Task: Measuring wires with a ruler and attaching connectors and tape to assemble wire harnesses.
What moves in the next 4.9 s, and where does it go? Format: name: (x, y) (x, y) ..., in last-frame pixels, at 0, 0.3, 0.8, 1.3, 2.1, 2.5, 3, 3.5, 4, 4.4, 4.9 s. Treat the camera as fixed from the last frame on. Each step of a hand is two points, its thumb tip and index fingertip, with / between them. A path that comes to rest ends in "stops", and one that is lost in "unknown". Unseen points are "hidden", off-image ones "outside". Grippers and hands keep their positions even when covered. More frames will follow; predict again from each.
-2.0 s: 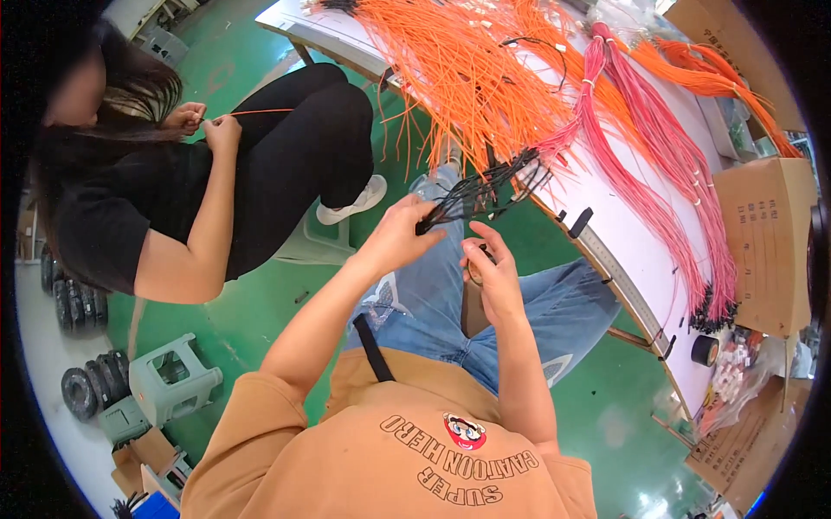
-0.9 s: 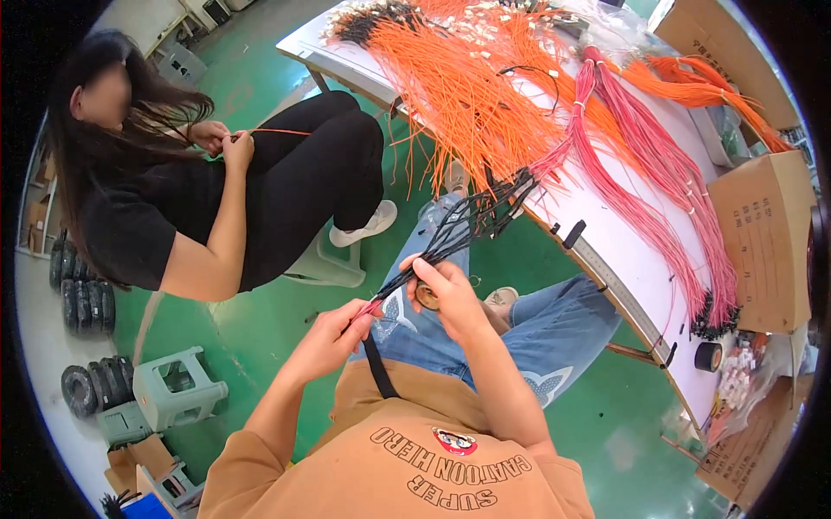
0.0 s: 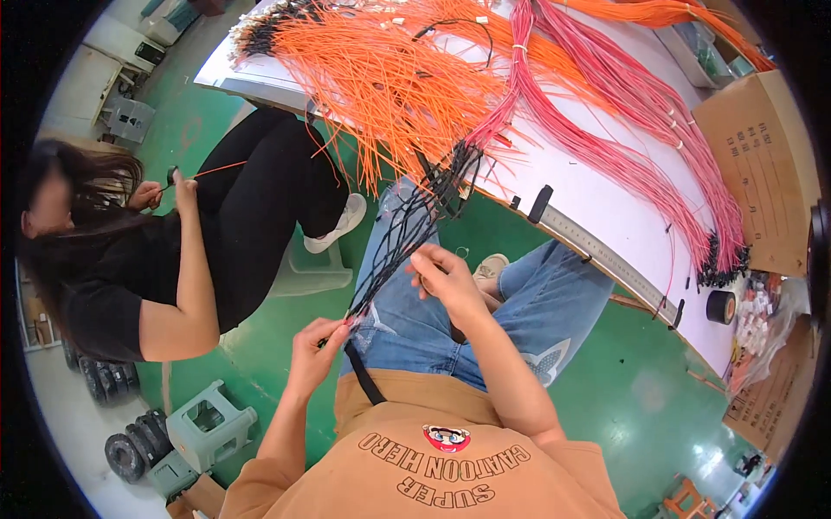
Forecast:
small black tape roll: (430, 274) (452, 268) (565, 308) (672, 353) (690, 345) (685, 335) (691, 337) (697, 339) (692, 335) stops
single black-taped wire: hidden (438, 235) (537, 254) (599, 254) (609, 255) (605, 261) (605, 252) (607, 260) (605, 258) (612, 261) (613, 262)
left hand: (345, 331)/(348, 323) (353, 331)/(349, 312) (518, 233)/(534, 228) (520, 192)/(524, 184) (525, 182)/(528, 178) (505, 196)/(515, 190) (510, 192)/(519, 185) (530, 202)/(552, 193) (517, 201)/(537, 188) stops
right hand: (413, 255)/(408, 261) (436, 246)/(430, 254) (543, 296)/(544, 293) (662, 335)/(663, 337) (680, 328)/(679, 328) (673, 322)/(676, 326) (677, 325)/(678, 331) (684, 328)/(686, 335) (678, 325)/(679, 332) stops

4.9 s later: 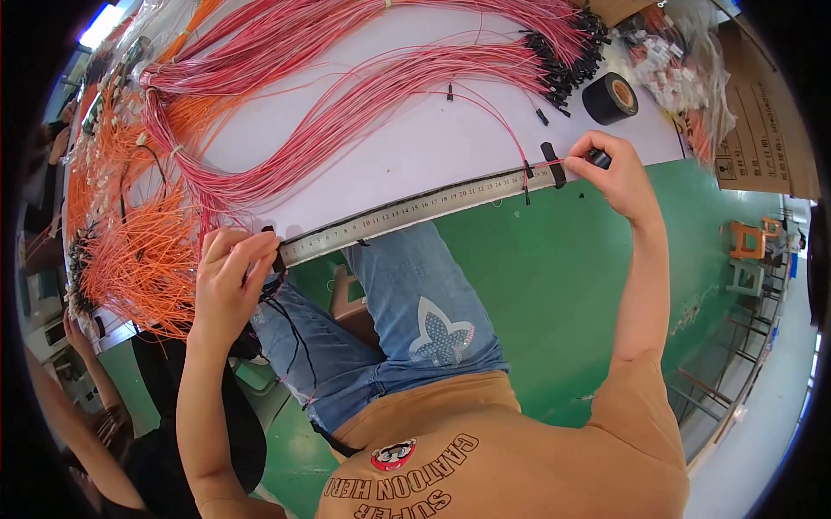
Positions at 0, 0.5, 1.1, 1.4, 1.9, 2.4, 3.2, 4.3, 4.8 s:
small black tape roll: (597, 158) (595, 157) (592, 154) (591, 152) (593, 153) (592, 381) (307, 186) hidden hidden
bunch of black-taped wires: (275, 305) (275, 305) (275, 305) (275, 305) (275, 305) (275, 305) (275, 305) (275, 305) (238, 248)
single black-taped wire: (409, 199) (414, 197) (411, 196) (414, 192) (415, 191) (378, 362) hidden hidden hidden
pink wire bundle with black connectors: (331, 130) (331, 130) (331, 130) (331, 130) (331, 130) (331, 130) (331, 130) (304, 156) (284, 107)
pink wire bundle with white ties: (305, 32) (305, 32) (305, 32) (305, 32) (305, 32) (305, 32) (305, 32) (348, 4) outside
left hand: (269, 257)/(269, 239) (265, 266)/(270, 242) (269, 263)/(272, 242) (270, 267)/(273, 240) (268, 265)/(272, 239) (307, 292)/(298, 272) (280, 237)/(247, 216) (179, 104)/(164, 112) (177, 13)/(153, 27)

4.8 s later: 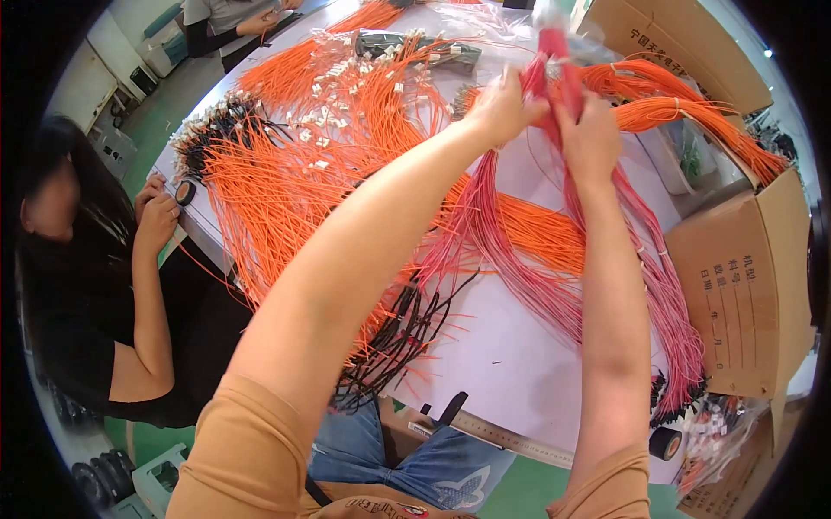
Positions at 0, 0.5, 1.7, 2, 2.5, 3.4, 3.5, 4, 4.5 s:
small black tape roll: hidden (647, 336) (608, 417) (596, 432) (577, 454) (617, 430) (622, 426) (424, 494) (437, 478)
bunch of black-taped wires: (396, 337) (373, 328) stops
pink wire bundle with black connectors: (509, 266) (551, 325) stops
pink wire bundle with white ties: (630, 214) (624, 243) stops
thin pink wire with black connector: hidden hidden (559, 404) (559, 404) (567, 396) (589, 411) (611, 378) (427, 426) (473, 400)
left hand: (543, 105)/(512, 75) (431, 394)/(436, 373) (456, 465)/(463, 453) (467, 480)/(475, 464) (528, 448)/(531, 433) (487, 501)/(496, 493) (483, 499)/(492, 490) (413, 487)/(432, 473) (377, 473)/(385, 464)
right hand: (565, 110)/(582, 101) (628, 320)/(637, 311) (589, 411)/(600, 405) (630, 394)/(637, 394) (575, 438)/(577, 433) (628, 377)/(634, 375) (603, 415)/(606, 417) (405, 481)/(409, 477) (411, 469)/(408, 467)

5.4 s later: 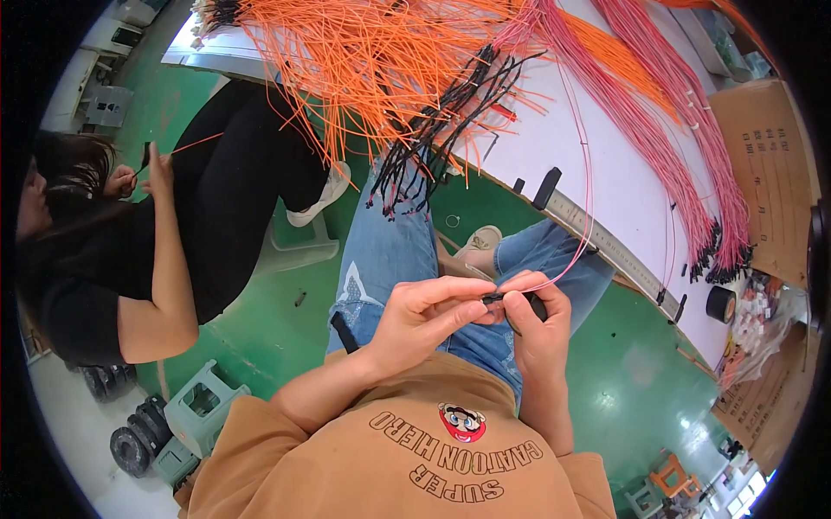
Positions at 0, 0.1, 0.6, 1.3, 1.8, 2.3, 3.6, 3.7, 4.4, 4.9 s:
small black tape roll: (531, 309) (531, 310) (536, 300) (554, 290) (583, 279) (584, 276) (604, 254) (607, 253) (598, 267) (599, 265)
thin pink wire with black connector: (590, 195) (590, 196) (596, 194) (604, 191) (628, 198) (628, 193) (625, 183) stops
left hand: (476, 311)/(489, 287) (480, 312)/(490, 282) (486, 296)/(495, 277) (501, 277)/(509, 263) (521, 225)/(534, 211) (525, 212)/(533, 198) (529, 211)/(535, 198) (529, 211)/(534, 198) (528, 209)/(532, 197) (525, 209)/(539, 197)
right hand: (504, 295)/(502, 290) (505, 294)/(502, 290) (506, 285)/(501, 287) (527, 272)/(524, 276) (569, 247)/(565, 251) (570, 246)/(568, 247) (578, 241)/(587, 236) stops

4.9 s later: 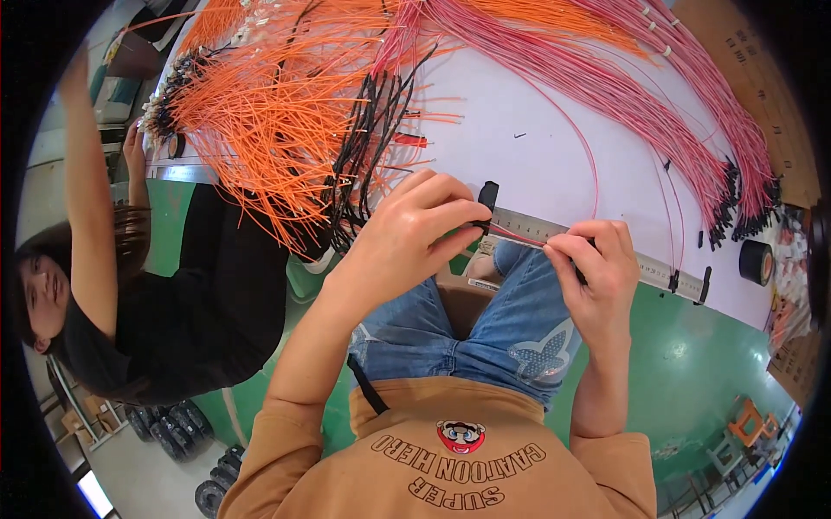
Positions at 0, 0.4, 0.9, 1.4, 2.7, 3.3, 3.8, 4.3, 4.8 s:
small black tape roll: (580, 270) (581, 268) (580, 269) (580, 269) (581, 269) (578, 270) (589, 275) (493, 314) (460, 323)
thin pink wire with black connector: (592, 162) (592, 164) (591, 161) (592, 163) (593, 164) (593, 167) (591, 165) (535, 186) (525, 175)
left hand: (473, 234)/(482, 217) (474, 231)/(480, 218) (474, 232)/(478, 219) (475, 232)/(479, 219) (474, 230)/(478, 218) (527, 250)/(531, 235) (515, 243)/(514, 239) (461, 303)/(461, 300) (453, 314)/(448, 302)
right hand: (554, 249)/(560, 245) (552, 251)/(561, 245) (555, 249)/(561, 244) (553, 249)/(562, 243) (556, 246)/(563, 244) (553, 246)/(561, 241) (555, 255)/(567, 238) (561, 321)/(484, 233) (433, 359)/(467, 238)

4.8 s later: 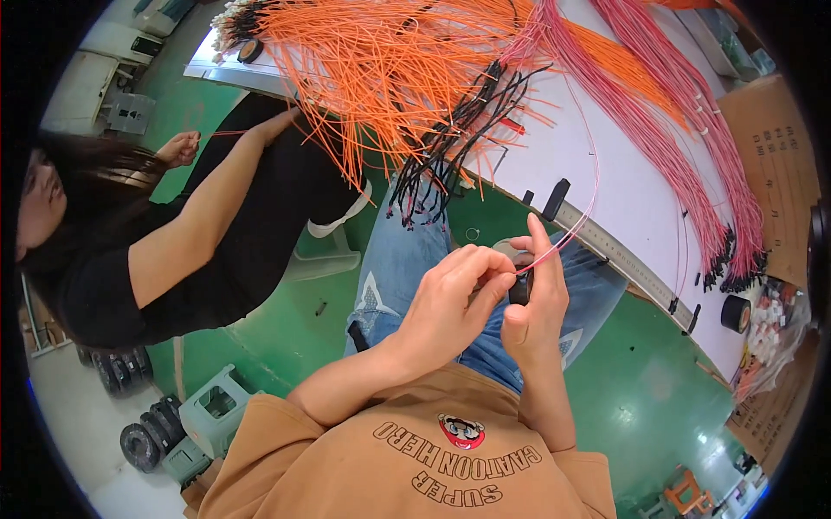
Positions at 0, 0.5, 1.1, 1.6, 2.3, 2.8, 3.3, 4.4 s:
small black tape roll: (521, 287) (518, 279) (518, 284) (508, 290) (478, 288) (449, 270) (484, 297) (429, 253)
thin pink wire with black connector: (597, 182) (577, 176) (576, 179) (572, 176) (528, 228) (514, 214) (497, 204) (492, 187)
left hand: (505, 283)/(503, 271) (494, 275)/(490, 259) (493, 284)/(478, 257) (482, 281)/(478, 278) (471, 315)/(472, 318) (461, 312)/(458, 307) (439, 301)/(442, 289) (444, 308)/(444, 295)
right hand: (504, 308)/(533, 221) (512, 278)/(508, 280) (506, 284)/(500, 278) (486, 291)/(494, 281) (470, 304)/(482, 278) (501, 280)/(515, 263) (470, 298)/(493, 295) (472, 248)/(488, 228)

